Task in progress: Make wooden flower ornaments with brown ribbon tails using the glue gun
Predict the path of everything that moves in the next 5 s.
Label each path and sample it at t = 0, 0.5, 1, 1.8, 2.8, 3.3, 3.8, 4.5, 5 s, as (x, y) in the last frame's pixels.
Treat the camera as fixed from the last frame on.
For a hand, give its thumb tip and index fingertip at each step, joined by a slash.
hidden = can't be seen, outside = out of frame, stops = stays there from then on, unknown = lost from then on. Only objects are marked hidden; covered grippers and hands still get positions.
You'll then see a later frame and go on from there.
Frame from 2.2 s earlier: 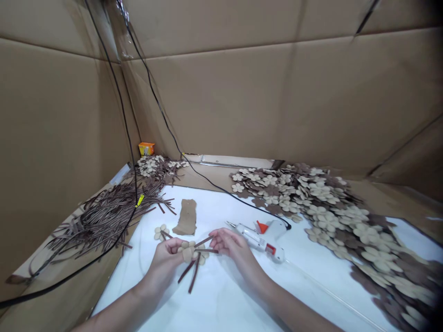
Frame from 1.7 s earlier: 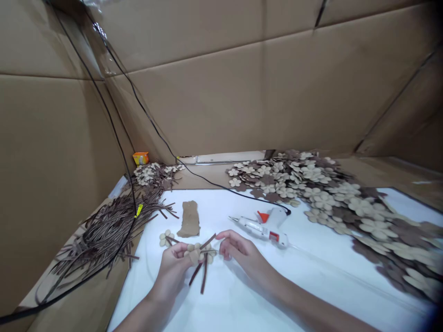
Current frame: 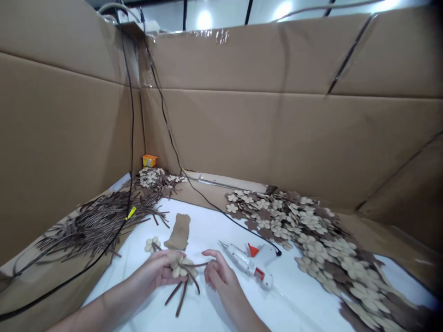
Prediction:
beige flower with brown ribbon tails: (180, 267) (181, 263) (174, 261) (175, 265) (168, 244) hidden hidden hidden hidden
left hand: (182, 254)/(187, 255) (180, 259)/(185, 254) (184, 268)/(182, 255) (187, 266)/(183, 256) (172, 230)/(170, 226) unknown

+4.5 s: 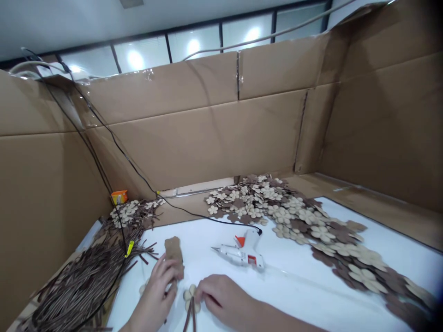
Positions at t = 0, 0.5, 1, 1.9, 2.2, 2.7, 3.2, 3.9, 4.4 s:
plain beige flower: hidden hidden hidden (252, 192) (244, 201) (213, 280) (211, 284) stops
plain beige flower: hidden hidden hidden hidden (240, 210) (226, 308) stops
left hand: (174, 285)/(184, 282) (175, 304)/(189, 289) (175, 303)/(188, 290) (174, 301)/(189, 289) (169, 303)/(186, 290) (165, 296)/(178, 281) (178, 320)/(193, 300) (180, 313)/(191, 300) outside
right hand: (208, 295)/(196, 305) (237, 218)/(225, 220) (256, 214)/(236, 206) (248, 196)/(250, 195) (237, 210)/(240, 211) (209, 286)/(214, 291) (222, 282)/(216, 277) (275, 241)/(253, 229) (256, 245)/(237, 244)

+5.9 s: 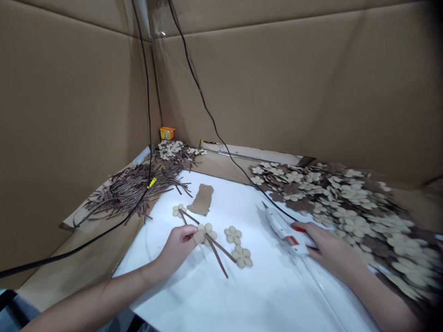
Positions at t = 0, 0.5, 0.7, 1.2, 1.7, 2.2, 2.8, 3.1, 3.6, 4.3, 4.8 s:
beige flower with brown ribbon tails: (179, 211) (179, 211) (179, 211) (179, 211) (181, 214) (173, 210) (175, 156) hidden hidden hidden hidden
beige flower with brown ribbon tails: (206, 234) (208, 238) (209, 238) (199, 241) (199, 241) (199, 241) (199, 241) (199, 241) (202, 245) (205, 252) (205, 252)
white glue gun with red trigger: (286, 232) (286, 233) (286, 234) (285, 234) (287, 235) (290, 239) (286, 242) (287, 243) (290, 243) (290, 244) (291, 240)
left hand: (205, 231)/(200, 246) (206, 233)/(204, 250) (206, 235)/(203, 250) (190, 225)/(191, 223) (178, 211)/(179, 211) (173, 206)/(173, 205) (178, 155)/(181, 156) (192, 201)/(193, 198) (203, 260)/(209, 239) (198, 291)/(212, 262) (182, 239)/(188, 223)
right hand: (302, 242)/(293, 229) (305, 242)/(291, 226) (305, 243)/(291, 227) (306, 242)/(292, 227) (306, 243)/(291, 228) (310, 245)/(290, 226) (310, 245)/(288, 230) (315, 247)/(292, 231) (314, 249)/(292, 231) (316, 249)/(294, 232) (311, 245)/(292, 231)

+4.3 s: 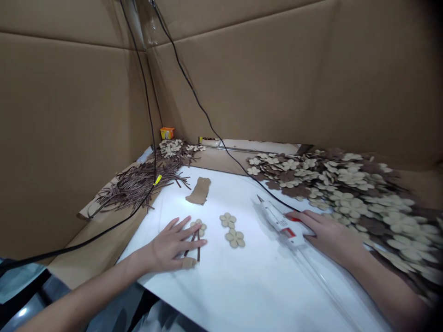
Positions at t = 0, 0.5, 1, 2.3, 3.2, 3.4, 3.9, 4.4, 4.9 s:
white glue gun with red trigger: (282, 224) (283, 222) hidden (267, 244) (268, 247) (269, 246) (270, 238) (301, 230) (295, 262)
left hand: (195, 265)/(207, 241) (179, 222)/(185, 209) (157, 189)/(158, 188) (215, 235)/(229, 225) (214, 235)/(228, 225) (214, 236)/(227, 226) (213, 235)/(228, 226) (214, 235)/(227, 225) (220, 255)/(234, 244)

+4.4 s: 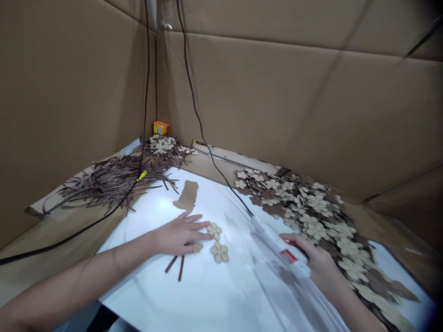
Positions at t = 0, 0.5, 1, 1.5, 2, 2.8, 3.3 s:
white glue gun with red trigger: (280, 249) (272, 280) (264, 285) (264, 283) (264, 284) (263, 285) (282, 257)
left hand: (199, 247)/(213, 237) (205, 272)/(220, 260) (207, 271)/(221, 261) (206, 267)/(220, 261) (207, 267)/(221, 261) (204, 266)/(219, 261) (203, 266)/(213, 260)
right hand: (280, 255)/(276, 244) (276, 285)/(270, 282) (272, 291)/(270, 284) (273, 291)/(270, 283) (273, 292)/(270, 283) (272, 291)/(272, 289) (287, 266)/(283, 250)

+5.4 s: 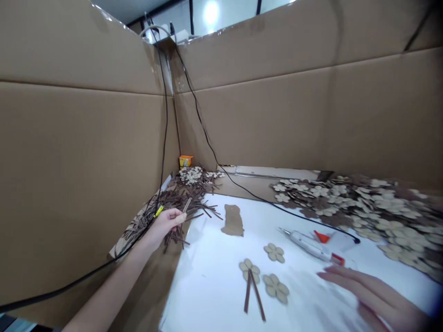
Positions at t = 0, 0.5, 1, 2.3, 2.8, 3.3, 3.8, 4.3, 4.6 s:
brown ribbon strip: (184, 211) (246, 256) (255, 252) (254, 251) (256, 258) (263, 261) (265, 262) (261, 258) (260, 259)
left hand: (188, 216)/(185, 222) (261, 258)/(248, 234) (261, 254)/(254, 247) (261, 257)/(251, 252) (261, 262)/(260, 262) (265, 259)/(263, 254) (268, 265)/(265, 255) (265, 256)/(256, 252) (264, 257)/(256, 256)
right hand: (337, 294)/(307, 274) (258, 253)/(249, 250) (261, 246)/(256, 247) (265, 235)/(252, 242) (257, 253)/(262, 264) (259, 253)/(260, 256) (259, 254)/(267, 262) (261, 247)/(266, 257) (262, 248)/(266, 254)

